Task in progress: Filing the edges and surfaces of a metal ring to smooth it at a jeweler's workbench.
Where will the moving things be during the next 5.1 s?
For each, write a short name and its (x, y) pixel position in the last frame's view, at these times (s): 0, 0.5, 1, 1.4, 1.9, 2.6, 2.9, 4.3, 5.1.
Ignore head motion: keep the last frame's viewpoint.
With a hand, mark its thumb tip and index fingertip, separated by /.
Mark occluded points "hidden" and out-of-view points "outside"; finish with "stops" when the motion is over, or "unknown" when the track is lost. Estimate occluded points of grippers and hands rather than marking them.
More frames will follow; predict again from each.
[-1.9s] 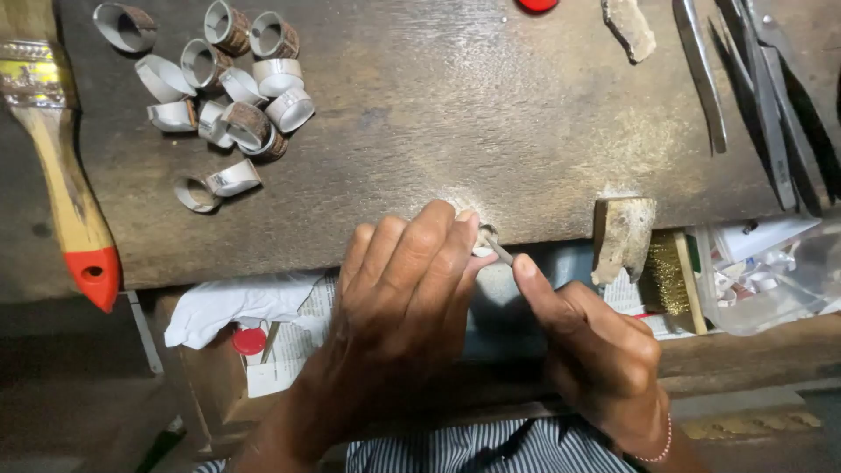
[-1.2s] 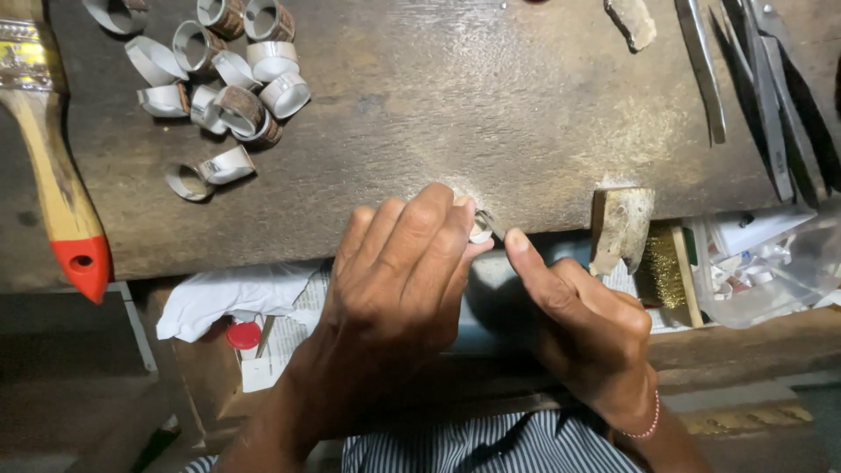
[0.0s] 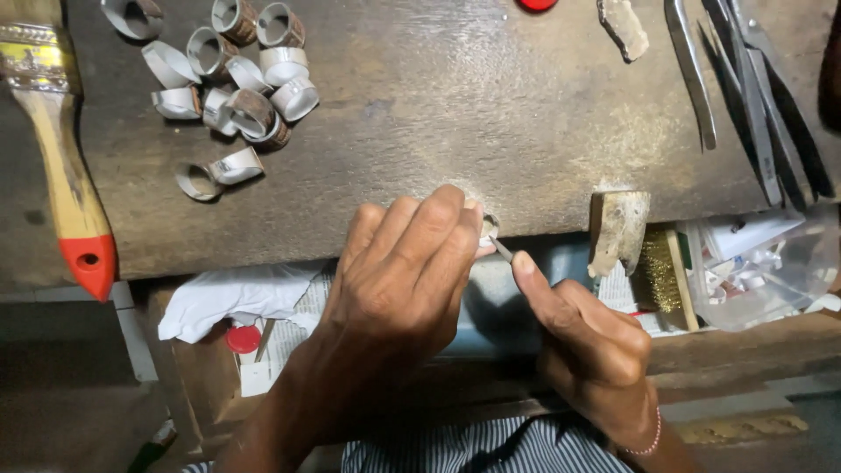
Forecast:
silver metal ring: (488, 230) (486, 230) (488, 231) (490, 226) (488, 230) (489, 226) (499, 238) (664, 180) (678, 185)
small metal hand file: (505, 251) (505, 244) (503, 247) (497, 233) (494, 235) (514, 232) (541, 267) (630, 223) (652, 225)
left hand: (477, 234)/(475, 211) (472, 233)/(476, 213) (473, 232)/(476, 213) (471, 232)/(476, 211) (468, 239)/(480, 209) (490, 235)/(485, 205) (508, 255)/(493, 217) (679, 206)/(674, 166) (685, 199)/(700, 162)
right hand: (554, 307)/(523, 267) (555, 308)/(524, 262) (553, 307)/(524, 266) (541, 289)/(517, 250) (550, 282)/(517, 249) (551, 283)/(539, 245) (582, 309)/(577, 282) (713, 292)/(670, 237) (733, 291)/(695, 246)

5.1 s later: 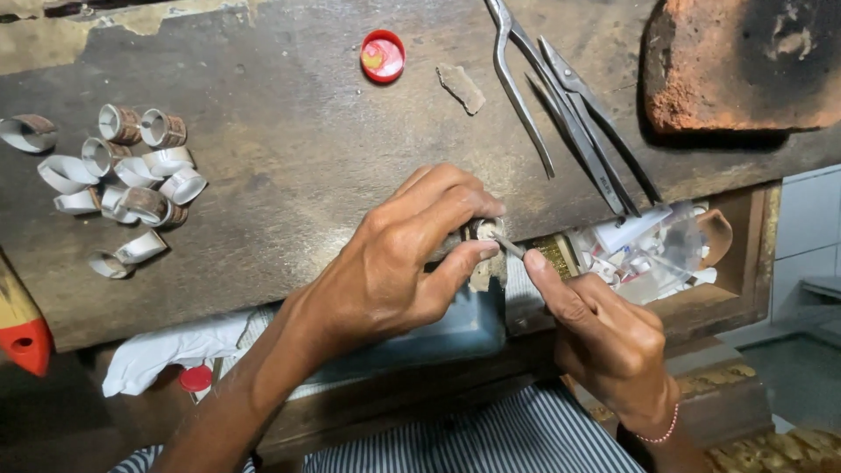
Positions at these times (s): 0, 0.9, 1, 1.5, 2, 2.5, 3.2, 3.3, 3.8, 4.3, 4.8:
silver metal ring: (486, 233) (490, 217) (489, 216) (487, 213) (488, 216) stops
small metal hand file: (511, 247) (509, 240) (509, 240) (505, 234) (502, 224) (499, 217) (507, 230) (500, 217) (497, 220) stops
left hand: (491, 243)/(499, 214) (494, 228)/(505, 199) (496, 228)/(503, 200) (494, 226)/(495, 205) (494, 227)/(492, 203) (498, 228)/(498, 207) (502, 230)/(497, 203) (506, 229)/(501, 205) stops
right hand: (578, 293)/(537, 264) (560, 279)/(535, 252) (584, 285)/(536, 252) (580, 275)/(535, 248) (575, 252)/(530, 232) (562, 248)/(528, 221) (590, 260)/(538, 238) (562, 256)/(530, 228) (575, 248)/(525, 228) (571, 250)/(525, 231) (570, 265)/(525, 241)

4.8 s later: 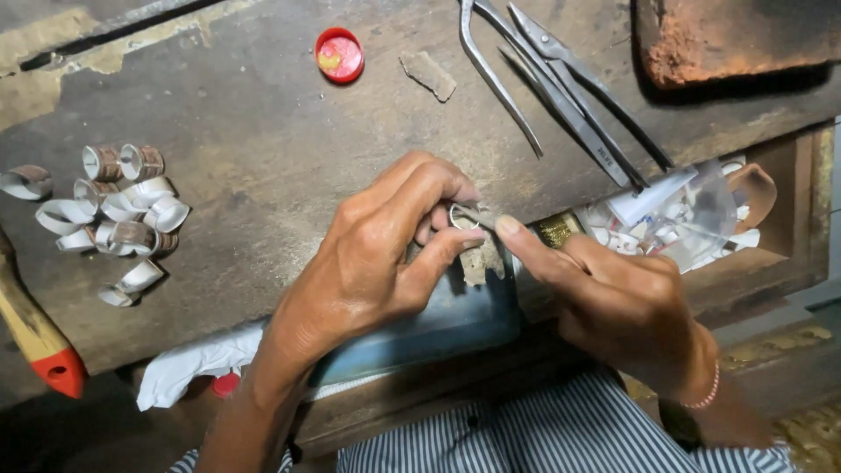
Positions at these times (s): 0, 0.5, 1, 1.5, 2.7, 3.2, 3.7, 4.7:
silver metal ring: (464, 217) (465, 219) (477, 224) (476, 222) (443, 238) (438, 236) (438, 238) (432, 221)
small metal hand file: (482, 218) (483, 224) (530, 216) (501, 233) (536, 191) stops
left hand: (480, 232)/(469, 207) (483, 236)/(470, 208) (491, 248)/(479, 214) (489, 240)/(483, 212) (451, 277)/(440, 217) (437, 263)/(434, 216) (441, 264)/(433, 227) (436, 256)/(423, 194)
right hand: (566, 251)/(510, 232) (583, 262)/(513, 236) (582, 269)/(569, 229) (596, 277)/(532, 245) (568, 227)/(564, 203) (559, 227)/(563, 199) (556, 226)/(563, 199) (564, 223)/(562, 197)

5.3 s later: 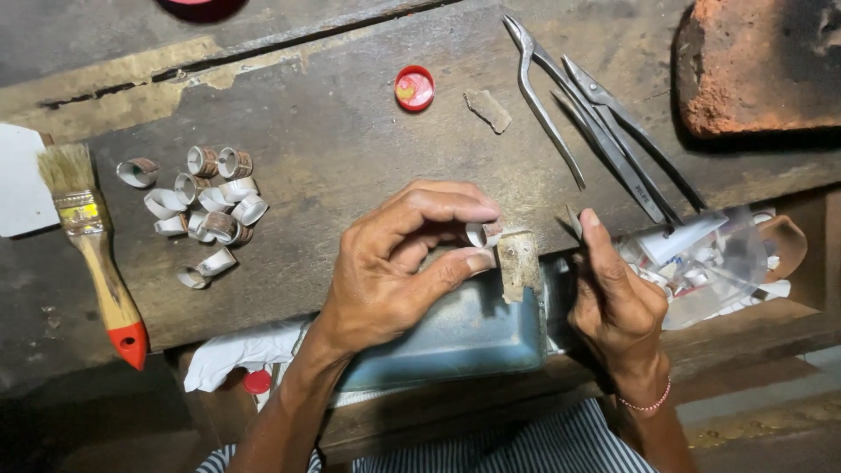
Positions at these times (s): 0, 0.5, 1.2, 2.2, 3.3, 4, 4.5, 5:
silver metal ring: (482, 234) (480, 237) (481, 236) (480, 236) (502, 244) (482, 247) stops
small metal hand file: (574, 221) (575, 222) (574, 224) (575, 225) (535, 258) (520, 255) (525, 258) (507, 248)
left hand: (488, 261)/(491, 221) (492, 262)/(495, 222) (491, 265)/(490, 216) (493, 260)/(491, 218) (514, 258)/(514, 230) (488, 246)/(495, 244) (480, 249)/(491, 249) (480, 248)/(488, 253)
right hand: (596, 255)/(597, 224) (592, 255)/(595, 225) (588, 254)/(594, 227) (598, 255)/(595, 227) (610, 295)/(564, 271) (571, 261)/(546, 257) (582, 264)/(548, 260) (564, 248)/(522, 247)

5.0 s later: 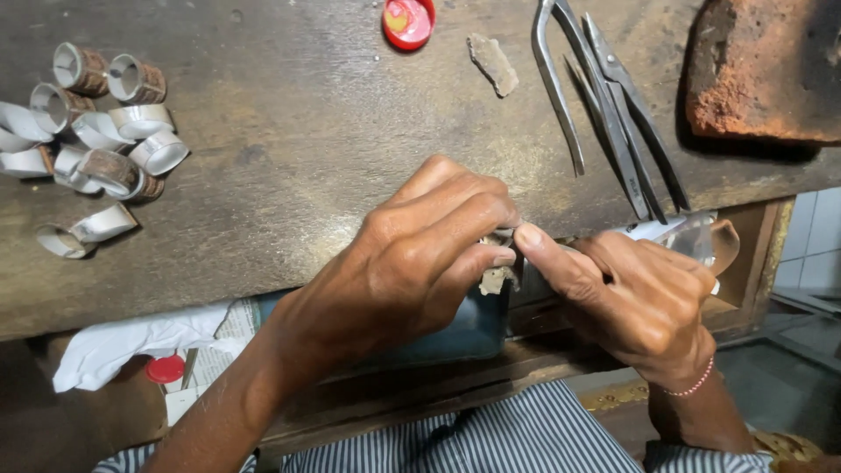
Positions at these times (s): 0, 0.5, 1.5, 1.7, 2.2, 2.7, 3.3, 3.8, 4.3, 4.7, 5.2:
silver metal ring: (499, 238) (500, 241) (510, 241) (507, 241) (508, 244) (509, 236) (510, 241) (518, 242) stops
small metal hand file: (506, 234) (514, 241) (514, 232) (520, 234) (524, 241) (550, 239) (529, 248) (521, 236) (524, 243) (521, 231) (524, 239)
left hand: (504, 238)/(508, 243) (507, 240)/(502, 253) (527, 251)/(519, 244) (526, 249)/(511, 248) (529, 252)/(517, 245) (528, 255)/(518, 230) (533, 253)/(524, 236) (537, 250)/(518, 250) (537, 254)/(520, 252) (533, 249)/(520, 243) (539, 251)/(522, 242)
right hand: (571, 240)/(528, 235) (578, 253)/(540, 246) (570, 251)/(531, 234) (582, 255)/(544, 235) (590, 280)/(555, 244) (599, 290)/(603, 246) (597, 287)/(560, 259) (585, 262)/(540, 241) (582, 284)/(550, 249) (575, 273)/(540, 236) (576, 278)/(553, 243)

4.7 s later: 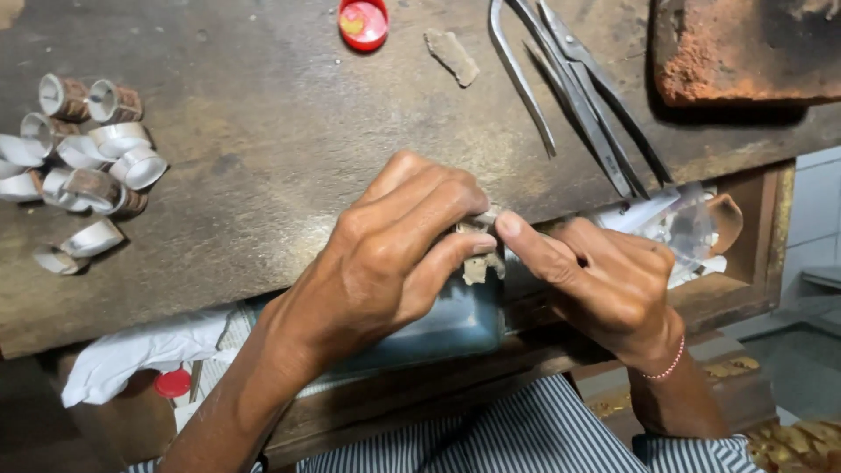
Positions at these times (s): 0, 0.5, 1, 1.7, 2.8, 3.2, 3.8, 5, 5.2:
small metal hand file: (488, 218) (492, 227) (495, 232) (491, 228) (490, 231) (497, 238) (490, 230) (511, 212) (509, 211)
left hand: (487, 231)/(474, 226) (492, 232)/(476, 225) (492, 237)/(479, 223) (493, 239)/(478, 227) (493, 245)/(479, 231) (495, 249)/(480, 230) (495, 255)/(481, 228) (469, 257)/(483, 201) (461, 263)/(472, 195)
right hand: (544, 254)/(506, 221) (547, 261)/(522, 227) (551, 280)/(522, 236) (529, 296)/(518, 234) (539, 292)/(516, 237) (555, 280)/(526, 243) (535, 307)/(517, 235) (535, 237)/(544, 210) (539, 232)/(542, 203)

